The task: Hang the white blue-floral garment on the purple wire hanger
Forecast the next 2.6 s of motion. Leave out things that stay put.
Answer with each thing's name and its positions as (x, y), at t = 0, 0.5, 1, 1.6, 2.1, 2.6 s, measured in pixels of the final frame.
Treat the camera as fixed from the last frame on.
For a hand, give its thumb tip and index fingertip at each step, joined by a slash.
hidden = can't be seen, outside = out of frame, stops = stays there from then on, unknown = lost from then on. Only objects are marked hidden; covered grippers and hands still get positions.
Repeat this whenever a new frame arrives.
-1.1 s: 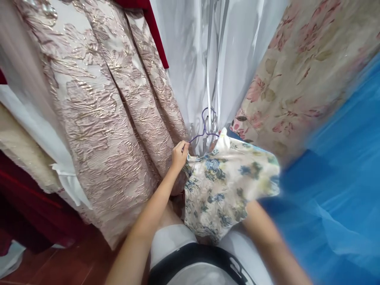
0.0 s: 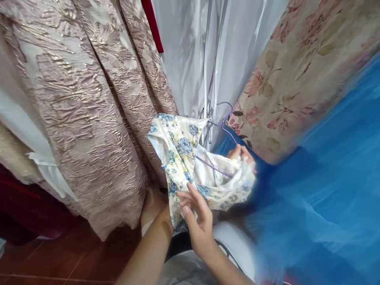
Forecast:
white blue-floral garment: (193, 170) (181, 180) (190, 177) (196, 175) (202, 176) (202, 172)
right hand: (186, 209)/(189, 186) (190, 207)/(183, 203) (198, 199)/(196, 200) (204, 198)/(204, 204) (197, 202)/(201, 213) (204, 177)/(203, 184)

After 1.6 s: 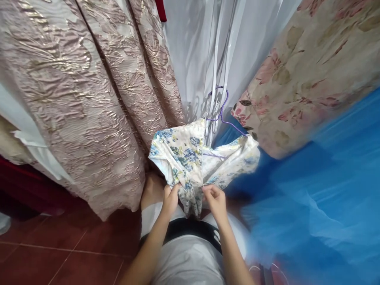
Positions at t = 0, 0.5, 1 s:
left hand: (178, 183)/(177, 179) (196, 193)/(198, 193) (199, 197)/(202, 197)
right hand: (203, 188)/(203, 194) (197, 192)/(200, 202) (205, 168)/(204, 175)

